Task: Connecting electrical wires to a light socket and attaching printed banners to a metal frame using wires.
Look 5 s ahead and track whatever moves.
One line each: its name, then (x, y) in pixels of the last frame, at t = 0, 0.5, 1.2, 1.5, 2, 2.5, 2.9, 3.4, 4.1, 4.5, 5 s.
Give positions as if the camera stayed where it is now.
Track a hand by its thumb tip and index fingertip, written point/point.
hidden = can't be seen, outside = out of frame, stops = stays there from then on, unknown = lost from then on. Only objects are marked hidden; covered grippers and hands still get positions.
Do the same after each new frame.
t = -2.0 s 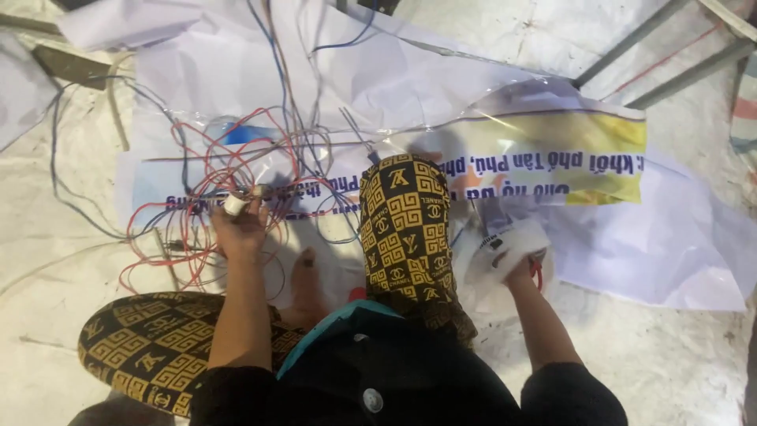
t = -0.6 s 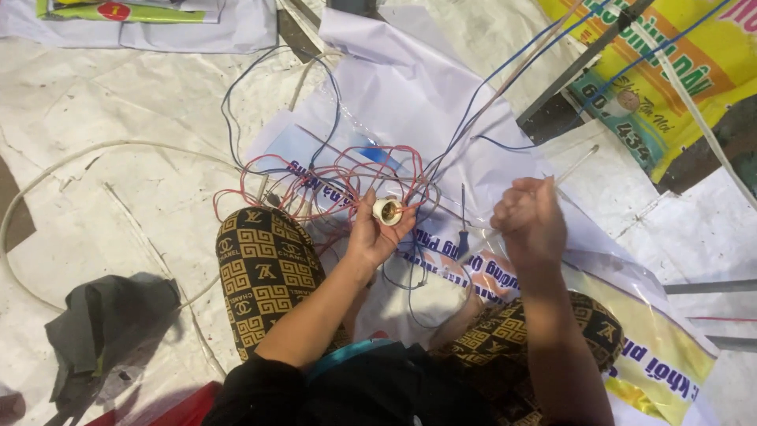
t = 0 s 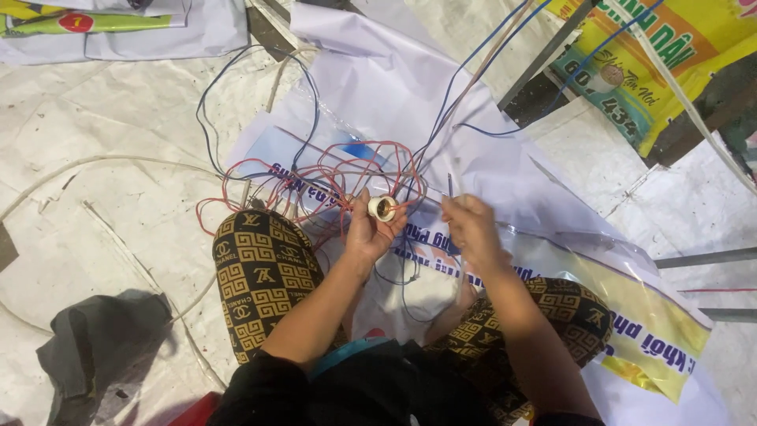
white light socket with red wire: (381, 208) (387, 214) (397, 215) (402, 211) (410, 213) (413, 222) (419, 216) (404, 193) (407, 193) (412, 196) (416, 195)
long translucent glue stick: (461, 231) (425, 245) (427, 232) (430, 214) (437, 201) (430, 206) (443, 197) (471, 182) (494, 203) (491, 205) (456, 202)
left hand: (361, 188)/(383, 197) (368, 191)/(391, 202) (378, 190)/(398, 211) (378, 189)/(410, 212) (392, 211)/(390, 205) (409, 222)/(421, 213) (416, 213)/(428, 208) (403, 192)/(413, 183) (406, 193)/(417, 181) (410, 196)/(420, 184) (414, 205)/(424, 181)
right hand: (448, 194)/(451, 209) (415, 202)/(417, 207) (405, 209)/(412, 207) (410, 211)/(417, 205) (415, 209)/(424, 200) (419, 219)/(422, 209) (427, 208)/(433, 201) (480, 187)/(489, 164) (479, 193)/(464, 194) (441, 201)/(432, 206) (431, 198)/(428, 204)

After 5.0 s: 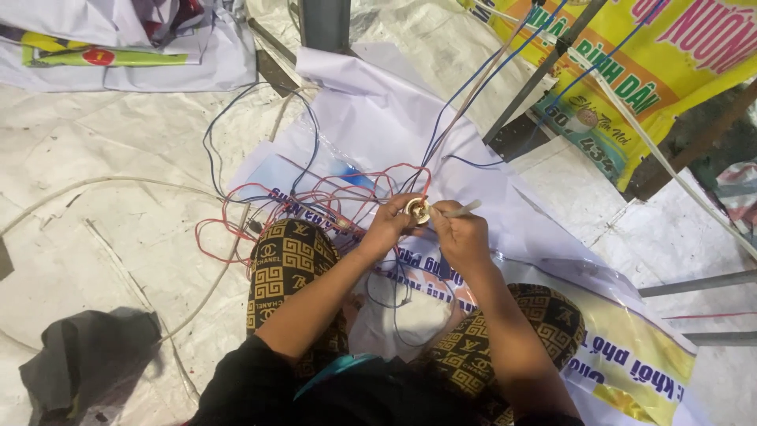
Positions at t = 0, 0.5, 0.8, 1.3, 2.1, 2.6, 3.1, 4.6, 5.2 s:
white light socket with red wire: (416, 211) (437, 205) (452, 171) (442, 141) (451, 152) (436, 122) (433, 125) (429, 127) (421, 142)
long translucent glue stick: (455, 212) (507, 199) (541, 156) (505, 131) (448, 114) (422, 106) hidden (411, 104) (340, 62)
white plastic bag: hidden hidden hidden hidden hidden (541, 387) (537, 376) (530, 379) (512, 396)
left hand: (415, 219)/(423, 198) (444, 224)/(445, 190) (456, 196)/(455, 159) (442, 131)/(450, 125) (456, 155)/(459, 160) (441, 110)/(434, 107) (436, 114)/(433, 114) (433, 116)/(430, 115) (427, 133)/(429, 134)
right hand: (432, 207)/(430, 214) (460, 199)/(455, 208) (482, 163)/(473, 175) (456, 131)/(447, 142) (460, 144)/(478, 149) outside (497, 332)/(521, 312) (511, 382)/(519, 385) (526, 397)/(521, 397)

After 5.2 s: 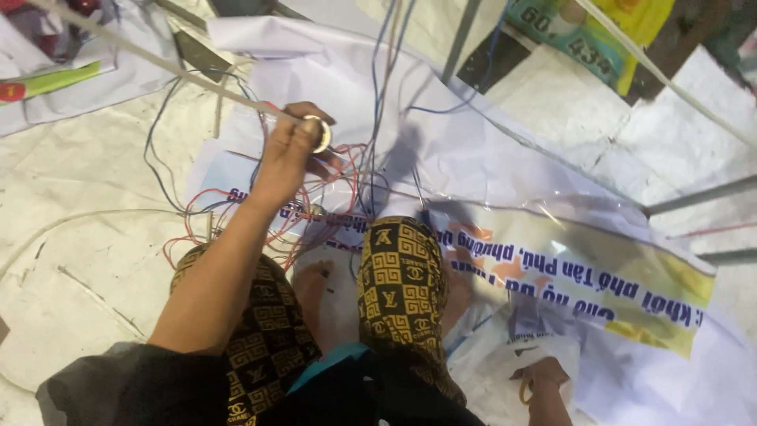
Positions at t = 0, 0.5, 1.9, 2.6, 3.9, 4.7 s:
white light socket with red wire: (316, 134) (332, 148) (367, 162) (356, 157) (285, 141) hidden
long translucent glue stick: (166, 64) (222, 75) (378, 28) (441, 25) (228, 76) (204, 73)
yellow lighter: hidden hidden (384, 125) (404, 119) (364, 131) (359, 150)
left hand: (315, 122)/(327, 120) (329, 138)/(345, 132) (365, 182)/(375, 146) (365, 182)/(347, 120) (308, 121)/(308, 122) (298, 117)/(297, 117)
right hand: (539, 357)/(534, 357) (539, 358)/(518, 361) (359, 136)/(362, 126) (365, 120)/(377, 123) (355, 137)/(351, 119) (359, 129)/(348, 123)

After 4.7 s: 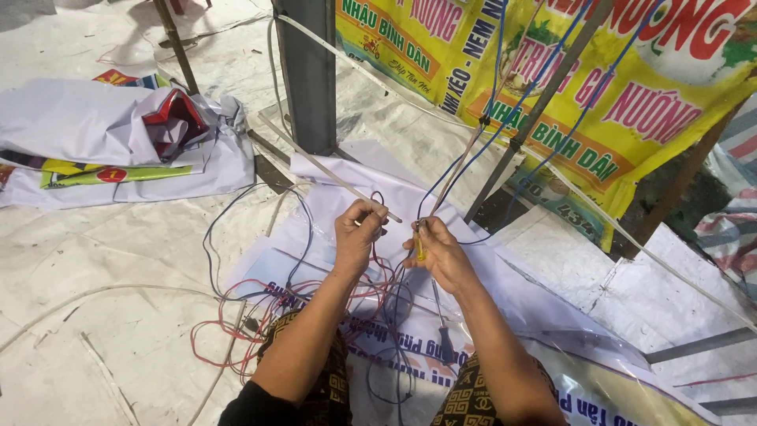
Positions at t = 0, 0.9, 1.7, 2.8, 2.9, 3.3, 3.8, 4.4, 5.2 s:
white light socket with red wire: hidden hidden hidden hidden hidden (386, 237) (404, 246) (400, 260) (399, 261)
long translucent glue stick: (329, 173) (343, 176) (344, 176) (341, 175) (341, 175) (380, 186) (425, 211) (476, 230) (471, 240)
yellow lighter: (419, 243) (419, 250) (418, 250) (414, 254) (415, 254) (445, 236) (440, 242) (437, 256) (419, 263)
left hand: (385, 211)/(382, 211) (396, 218)/(393, 218) (398, 220)/(395, 220) (397, 220)/(394, 219) (397, 221)/(394, 220) (413, 240)/(410, 236) (420, 257)/(417, 241) (418, 275)/(414, 237) (417, 274)/(413, 240)
right hand: (423, 227)/(412, 222) (426, 219)/(407, 245) (424, 221)/(407, 247) (421, 219)/(405, 250) (420, 221)/(406, 250) (415, 242)/(419, 231) (416, 253)/(418, 226) (411, 257)/(418, 256) (400, 262)/(406, 259)

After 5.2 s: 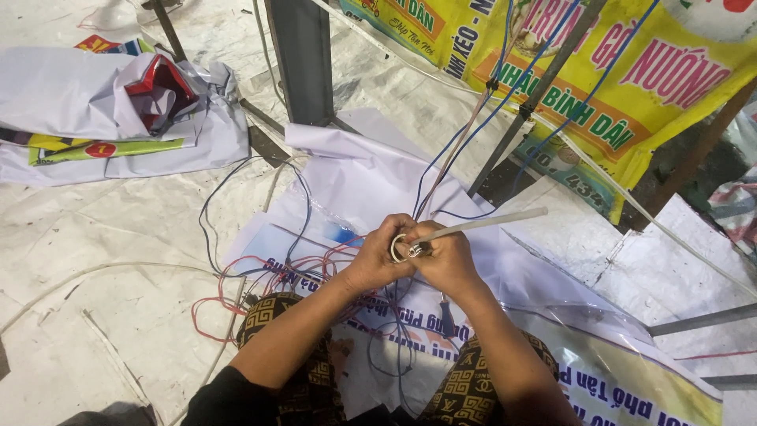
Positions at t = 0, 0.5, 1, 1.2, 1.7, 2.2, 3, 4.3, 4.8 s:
long translucent glue stick: (475, 225) (475, 238) (480, 222) (476, 254) (484, 234) (495, 241) (483, 222) (469, 230) (486, 249)
yellow lighter: (420, 250) (426, 251) (430, 249) (426, 259) (431, 254) (441, 254) (434, 251) (424, 253) (433, 256)
left hand: (418, 261)/(414, 225) (416, 257)/(410, 226) (415, 255)/(406, 228) (417, 252)/(408, 228) (416, 253)/(410, 237) (419, 249)/(409, 247) (416, 250)/(404, 250) (419, 246)/(405, 249) (421, 241)/(411, 244)

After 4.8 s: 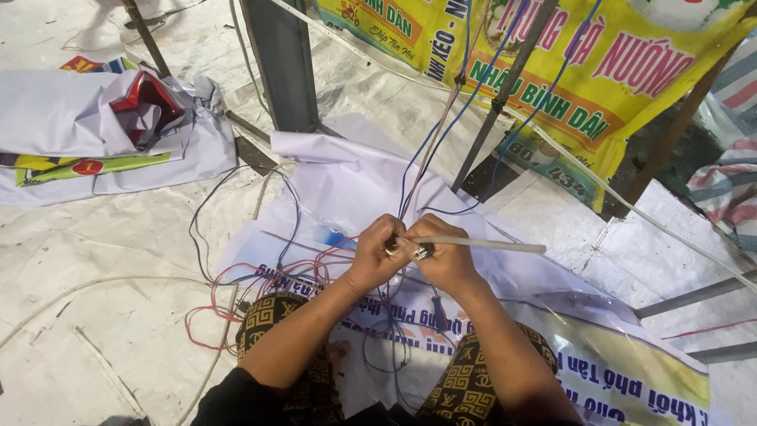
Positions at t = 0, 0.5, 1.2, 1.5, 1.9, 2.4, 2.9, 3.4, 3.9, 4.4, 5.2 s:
white light socket with red wire: (392, 247) (394, 248) (395, 249) (393, 249) (397, 237) (386, 245) (391, 242) (340, 211) (338, 212) (341, 213) (344, 213)
long translucent glue stick: (473, 243) (480, 243) (481, 241) (470, 240) (490, 193) (439, 198) (379, 192) (316, 177) (316, 181) (320, 181) (326, 180)
yellow lighter: (422, 252) (426, 251) (426, 250) (420, 251) (439, 222) (435, 222) (414, 238) (425, 227) (417, 231) (407, 237) (414, 231)
left hand: (411, 238)/(401, 242) (415, 240)/(401, 244) (418, 241)/(402, 244) (416, 240)/(402, 244) (414, 242)/(408, 238) (395, 228)/(395, 213) (402, 231)/(404, 220) (336, 183)/(338, 179) (331, 184)/(333, 179) (335, 186)/(338, 181) (341, 187)/(343, 181)
right hand: (401, 242)/(407, 243) (403, 239)/(409, 245) (405, 239)/(410, 242) (400, 242)/(405, 243) (409, 222)/(417, 225) (417, 244)/(421, 239) (398, 258)/(411, 255) (436, 195)/(411, 207) (428, 200)/(406, 224) (412, 206)/(401, 227) (431, 198)/(404, 218)

